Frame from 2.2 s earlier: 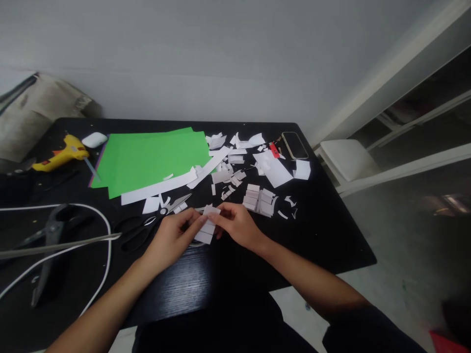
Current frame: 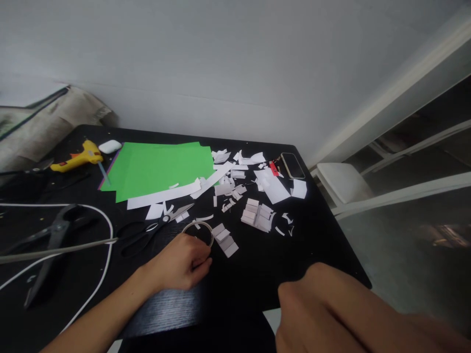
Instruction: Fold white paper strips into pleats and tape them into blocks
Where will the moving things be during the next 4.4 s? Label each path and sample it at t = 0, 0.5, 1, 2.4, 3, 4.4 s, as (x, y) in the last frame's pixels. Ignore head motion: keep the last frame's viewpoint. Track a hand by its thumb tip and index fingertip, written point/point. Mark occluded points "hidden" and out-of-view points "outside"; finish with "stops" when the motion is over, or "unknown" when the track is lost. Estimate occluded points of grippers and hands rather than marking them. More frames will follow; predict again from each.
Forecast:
narrow pleated white paper strip: (225, 240) (225, 240) (225, 240) (224, 240) (218, 246) (220, 236)
thin roll of tape: (197, 237) (197, 237) (197, 237) (185, 235) (181, 234) (181, 234)
left hand: (207, 260)/(192, 267) (207, 256)/(197, 269) (204, 241)/(192, 253) (201, 232)/(206, 223) (213, 257)/(222, 231) (206, 238)/(209, 226)

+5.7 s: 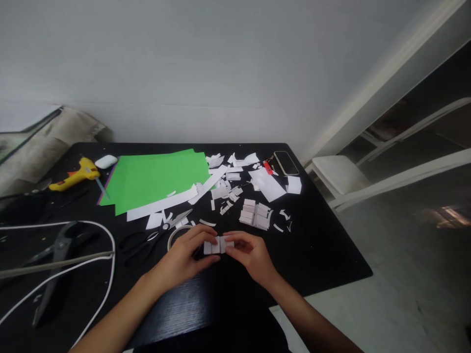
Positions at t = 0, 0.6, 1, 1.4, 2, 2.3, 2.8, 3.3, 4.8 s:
narrow pleated white paper strip: (219, 245) (210, 246) (208, 246) (212, 244) (215, 243) (215, 246) (215, 245) (215, 244) (212, 247)
left hand: (216, 254)/(216, 246) (216, 241)/(212, 233) (217, 244)/(213, 241) (214, 240)/(211, 238) (206, 250)/(221, 240) (210, 250)/(221, 246) (207, 253)/(215, 246) (213, 253)/(214, 244) (211, 252)/(217, 240)
right hand: (225, 250)/(225, 241) (216, 254)/(220, 235) (217, 258)/(214, 237) (219, 254)/(219, 233) (220, 256)/(224, 231) (218, 261)/(221, 235) (221, 259)/(224, 232) (222, 257)/(225, 233) (216, 258)/(217, 236)

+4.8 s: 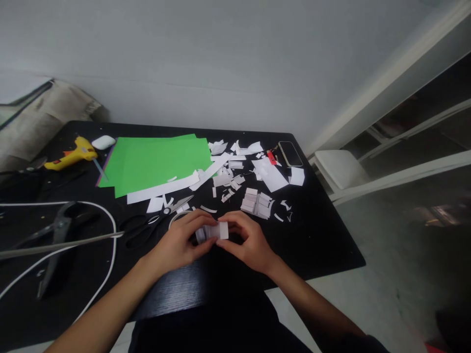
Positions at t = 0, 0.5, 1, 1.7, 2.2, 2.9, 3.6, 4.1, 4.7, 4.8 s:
left hand: (211, 237)/(218, 226) (212, 238)/(218, 225) (213, 237)/(217, 225) (212, 236)/(215, 219) (217, 238)/(212, 231) (206, 238)/(212, 227) (211, 230)/(209, 227) (207, 224)/(208, 222) (209, 224)/(207, 215) (209, 224)/(207, 216)
right hand: (217, 243)/(218, 222) (217, 244)/(218, 221) (221, 232)/(220, 219) (218, 231)/(218, 220) (216, 235)/(217, 223) (222, 231)/(221, 221) (218, 231)/(225, 225) (219, 229)/(219, 222) (218, 232)/(217, 224) (217, 232)/(216, 226)

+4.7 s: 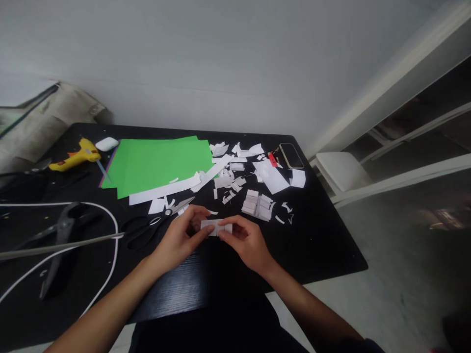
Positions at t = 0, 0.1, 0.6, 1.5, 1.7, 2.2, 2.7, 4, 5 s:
narrow pleated white paper strip: (216, 227) (216, 228) (216, 227) (211, 221) (212, 220) (212, 217) stops
wide pleated white paper block: (258, 205) (258, 205) (258, 205) (258, 205) (258, 205) (258, 205) (258, 205) (239, 222) (236, 223)
left hand: (210, 226)/(208, 216) (210, 226)/(208, 217) (210, 223)/(210, 219) (209, 218)/(206, 230) (209, 217)/(206, 230) (208, 217)/(205, 231) (209, 221)/(211, 218) stops
right hand: (219, 233)/(218, 226) (218, 233)/(217, 228) (217, 228)/(216, 222) (210, 225)/(215, 211) (210, 224)/(216, 210) (211, 221)/(215, 210) (211, 221)/(222, 206) (239, 225)/(231, 206) (227, 222)/(224, 200)

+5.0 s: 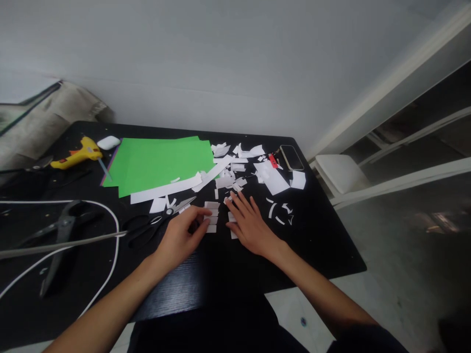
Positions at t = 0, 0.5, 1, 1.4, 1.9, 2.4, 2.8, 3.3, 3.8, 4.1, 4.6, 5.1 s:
narrow pleated white paper strip: (211, 217) (211, 217) (211, 217) (211, 217) (212, 217) (214, 220) (225, 227) (226, 225) (229, 228) stops
left hand: (207, 220)/(210, 215) (208, 220)/(211, 215) (208, 220)/(211, 215) (207, 221)/(211, 216) (208, 221)/(212, 216) (211, 222)/(215, 220) (220, 229)/(227, 223) (224, 225)/(227, 219) (226, 230)/(231, 224) (227, 233)/(233, 224) (227, 233)/(235, 227) (232, 239)/(234, 233)
right hand: (228, 222)/(225, 200) (239, 219)/(231, 220) (237, 219)/(234, 223) (235, 223)/(232, 226) (239, 231)/(231, 228) (227, 260)/(228, 225) (226, 258)/(227, 226) (226, 259)/(228, 227) (241, 247)/(233, 224) (251, 235)/(237, 228) (245, 234)/(236, 221) (246, 235)/(235, 227)

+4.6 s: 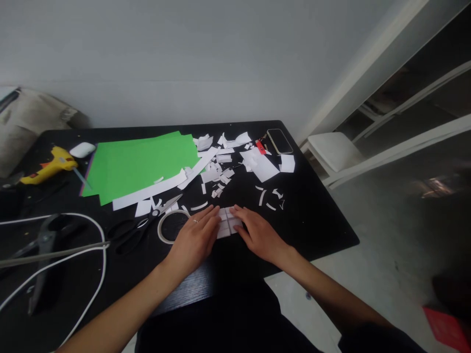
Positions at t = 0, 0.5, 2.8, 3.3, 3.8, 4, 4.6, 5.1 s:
wide pleated white paper block: (234, 220) (233, 220) (241, 207) stops
right hand: (236, 226)/(225, 213) (237, 226)/(225, 220) (159, 313)/(152, 306) (160, 312)/(151, 305) stops

